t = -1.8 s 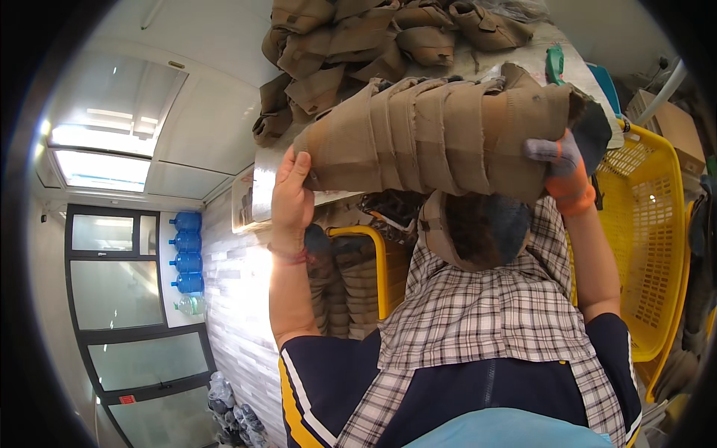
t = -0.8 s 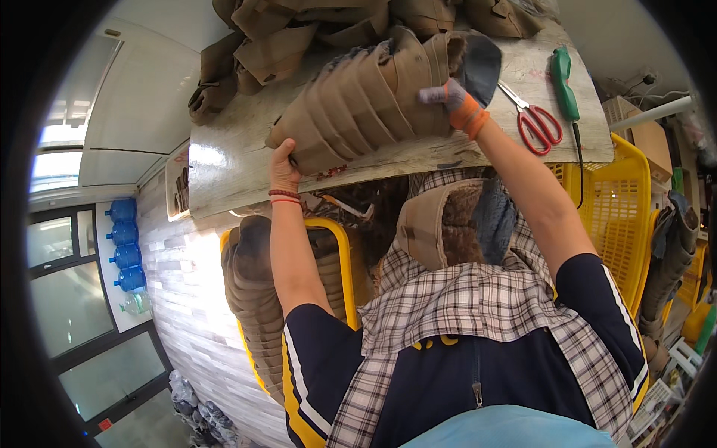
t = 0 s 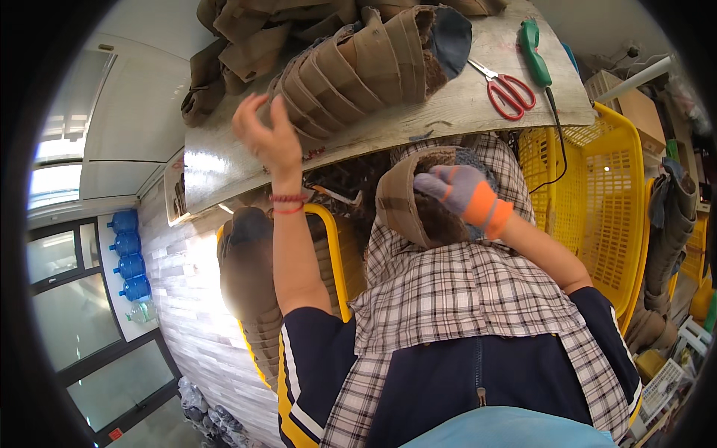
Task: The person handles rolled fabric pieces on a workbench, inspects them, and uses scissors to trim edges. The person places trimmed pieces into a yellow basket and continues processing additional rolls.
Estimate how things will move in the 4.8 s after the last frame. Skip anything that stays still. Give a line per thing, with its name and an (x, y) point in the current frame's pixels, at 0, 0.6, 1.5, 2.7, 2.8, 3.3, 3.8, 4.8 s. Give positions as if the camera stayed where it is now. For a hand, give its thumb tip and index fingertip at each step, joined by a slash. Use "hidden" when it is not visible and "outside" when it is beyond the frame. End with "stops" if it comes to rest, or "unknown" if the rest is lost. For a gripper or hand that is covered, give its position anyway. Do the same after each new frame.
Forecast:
long stack of nested brown boot uppers: (364, 73) (344, 71) (354, 85) stops
brown fur-lined boot upper: (428, 198) (520, 62) (458, 58) hidden hidden hidden hidden hidden
brown fur-lined boot upper: outside outside outside (516, 11) (504, 16) outside (479, 3) (569, 142)
brown fur-lined boot upper: hidden hidden outside outside outside outside outside (405, 78)
left hand: (280, 98)/(264, 97) (377, 59)/(369, 18) outside outside outside outside outside (317, 143)/(319, 90)
right hand: (413, 181)/(435, 189) (477, 55)/(479, 44) (494, 68)/(485, 58) (549, 56)/(513, 11) (541, 54)/(511, 11) (535, 44)/outside (540, 48)/(507, 1) (569, 118)/(558, 82)

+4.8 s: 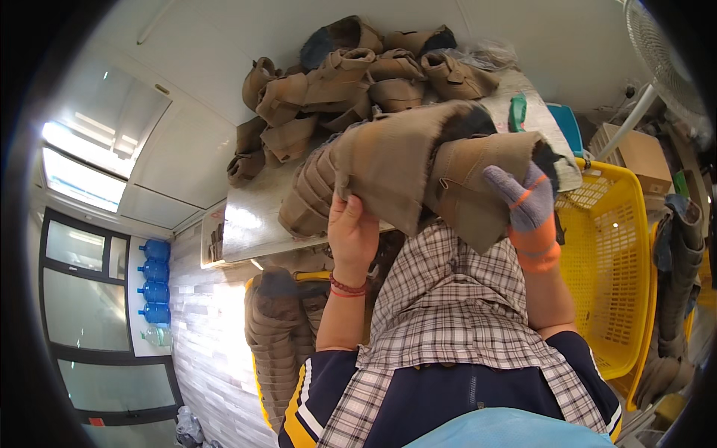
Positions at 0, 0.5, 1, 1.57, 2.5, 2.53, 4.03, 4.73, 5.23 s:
brown fur-lined boot upper: (401, 162) (529, 232) (526, 232) (521, 228) (485, 211) (485, 210) (569, 220) (543, 252) (546, 264)
brown fur-lined boot upper: (282, 99) (282, 99) (282, 99) (277, 100) (310, 129) (318, 130) (451, 201) (460, 276) (458, 274)
left hand: (352, 198)/(355, 168) (503, 274)/(507, 265) (500, 261)/(489, 207) (267, 113)/(256, 107) (248, 192)/(250, 170) (253, 192)/(254, 171) (427, 278)/(442, 264) (455, 212)/(460, 210) (463, 228)/(456, 228)
right hand: (494, 170)/(491, 150) (562, 249)/(547, 216) (551, 261)/(536, 212) (533, 252)/(538, 212) (495, 216)/(496, 171) (492, 213)/(494, 169) (582, 233)/(587, 211) (556, 260)/(560, 245) (562, 273)/(565, 256)

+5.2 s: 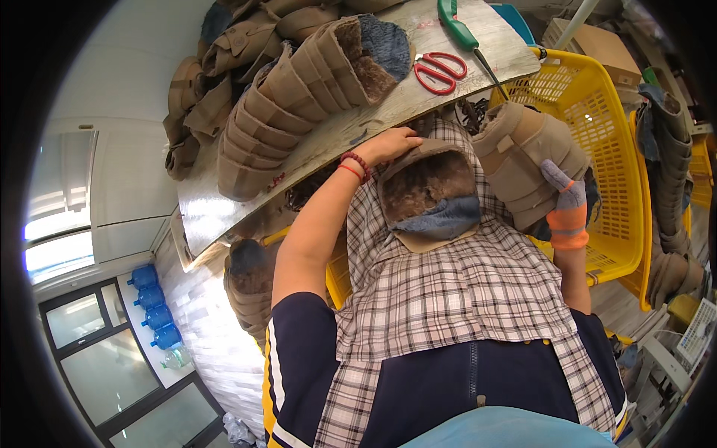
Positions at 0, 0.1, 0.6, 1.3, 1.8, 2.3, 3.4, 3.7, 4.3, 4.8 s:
long stack of nested brown boot uppers: (303, 95) (303, 95) (303, 95) (303, 95) (303, 95) (303, 95) (361, 92) (351, 96) (338, 86) (338, 86)
brown fur-lined boot upper: (529, 162) (530, 165) (468, 160) hidden hidden hidden hidden hidden hidden hidden
brown fur-lined boot upper: (429, 193) (428, 195) (368, 172) (482, 138) (477, 134) (444, 192) hidden hidden hidden hidden
brown fur-lined boot upper: (185, 84) (185, 84) (185, 84) (185, 84) (185, 84) (185, 84) (185, 84) (185, 84) (163, 90) (326, 16)
left hand: (421, 140)/(414, 143) (412, 137)/(407, 144) (319, 169)/(326, 179) (447, 182)/(421, 118) (430, 183)/(424, 102) (431, 194)/(432, 130) (338, 62)/(320, 56) (291, 56)/(287, 54) (178, 100)/(165, 103) (286, 192)/(284, 182)
right hand: (550, 170)/(549, 150) (550, 172)/(549, 151) (485, 176)/(487, 139) (535, 169)/(509, 133) (524, 151)/(501, 130) (491, 204)/(481, 138) (413, 50)/(406, 33) (447, 53)/(437, 48) (502, 67)/(485, 58) (431, 103)/(406, 79)

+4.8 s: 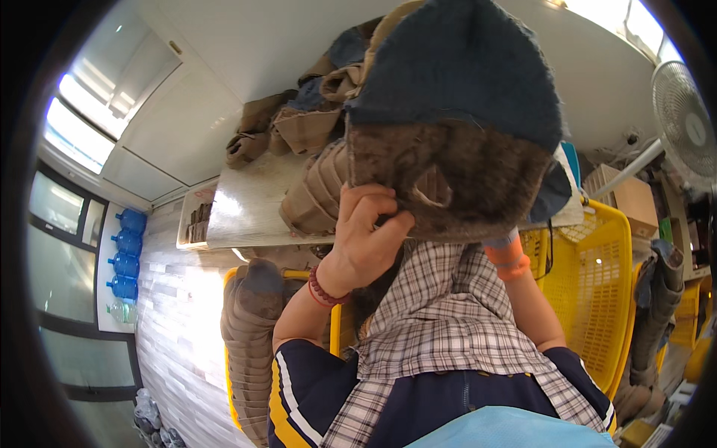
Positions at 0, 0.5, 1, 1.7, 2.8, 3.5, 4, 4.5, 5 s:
brown fur-lined boot upper: (454, 123) (510, 165) (492, 195) (452, 271) (449, 261) (455, 253) (481, 267) hidden hidden
brown fur-lined boot upper: (306, 127) (306, 127) (306, 127) (306, 127) (298, 133) (270, 131) (322, 220) (495, 251) (490, 261)
left hand: (394, 226)/(406, 218) (474, 258)/(481, 248) (463, 225)/(460, 222) (429, 244)/(428, 245) (289, 133)/(284, 137) (226, 167)/(230, 157) (248, 250)/(259, 237) (501, 310)/(492, 282) (466, 273)/(451, 223)
right hand: (489, 211)/(478, 189) (518, 231)/(497, 214) (491, 263)/(486, 253) (478, 307)/(469, 297) (493, 308)/(482, 289) (467, 301)/(465, 291) (488, 298)/(485, 287) (518, 277)/(496, 256) (515, 285)/(503, 258)

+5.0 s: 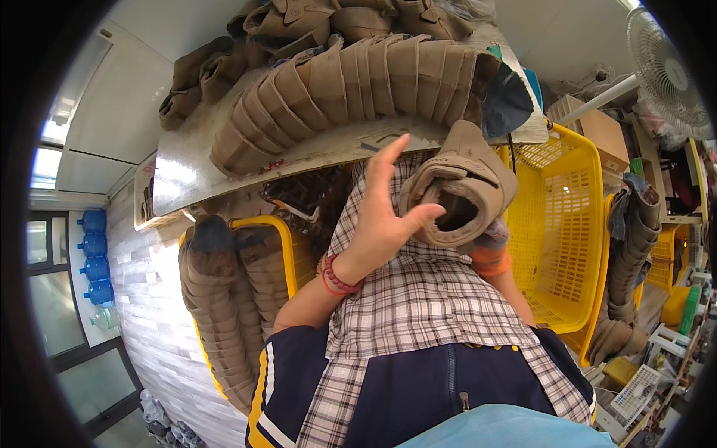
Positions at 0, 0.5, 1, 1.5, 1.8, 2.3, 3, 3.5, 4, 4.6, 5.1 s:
brown fur-lined boot upper: (462, 188) (461, 195) (452, 192) (456, 218) (438, 201) (436, 187) hidden hidden hidden hidden hidden
brown fur-lined boot upper: (288, 20) (288, 20) (288, 20) (288, 20) (288, 20) outside (449, 165) (455, 183) (452, 191) hidden hidden
brown fur-lined boot upper: (284, 22) (284, 22) (284, 22) (284, 22) (284, 22) (284, 22) (284, 22) (292, 24) (218, 17) (434, 220) (433, 201)
left hand: (433, 205)/(409, 142) (425, 217)/(438, 157) (420, 216)/(432, 155) (435, 228)/(470, 193) (287, 46)/(285, 22) (224, 2)/(219, 3) (433, 188)/(415, 165) (297, 45)/(295, 40) (176, 22)/(185, 15) (447, 244)/(443, 227) (399, 283)/(383, 186)
right hand: (492, 216)/(474, 185) (493, 206)/(471, 187) (488, 200)/(467, 180) (452, 244)/(446, 215) (447, 244)/(444, 214) (449, 221)/(448, 185) (470, 200)/(461, 153) (475, 219)/(477, 179) (473, 222)/(477, 183) (473, 211)/(466, 189) (478, 222)/(468, 186)

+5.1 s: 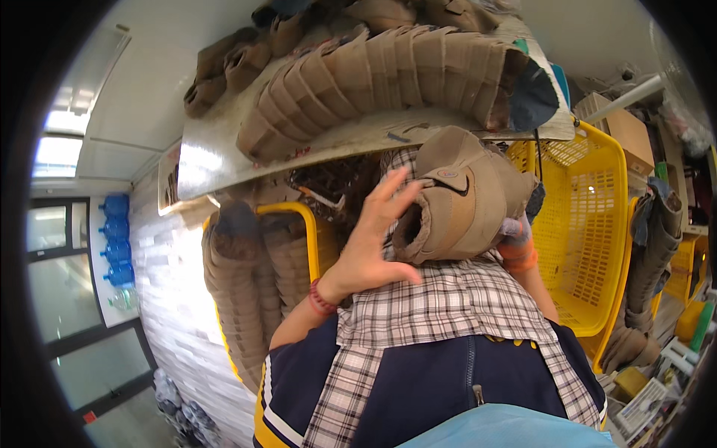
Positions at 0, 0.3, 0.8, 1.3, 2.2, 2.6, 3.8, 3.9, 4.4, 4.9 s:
long stack of nested brown boot uppers: (392, 73) (392, 73) (392, 73) (392, 73) (385, 85) (383, 79) (379, 59) (372, 60) (312, 121) (252, 275)
brown fur-lined boot upper: (462, 196) (474, 192) (481, 186) (564, 173) hidden hidden hidden hidden hidden hidden
left hand: (424, 277)/(413, 179) (478, 268)/(463, 164) (487, 249)/(466, 146) (489, 145)/(490, 82) (421, 38)/(411, 25) (233, 154)/(239, 149) (257, 105)/(272, 92) (258, 103)/(273, 92) (235, 215)/(243, 191) (275, 428)/(262, 411)
right hand: (505, 220)/(496, 182) (527, 209)/(506, 181) (541, 204)/(516, 173) (576, 194)/(589, 172) (536, 102)/(534, 96) (533, 94)/(536, 82) (526, 80)/(526, 67) (528, 80)/(526, 68) (515, 67)/(505, 46) (254, 233)/(245, 222)

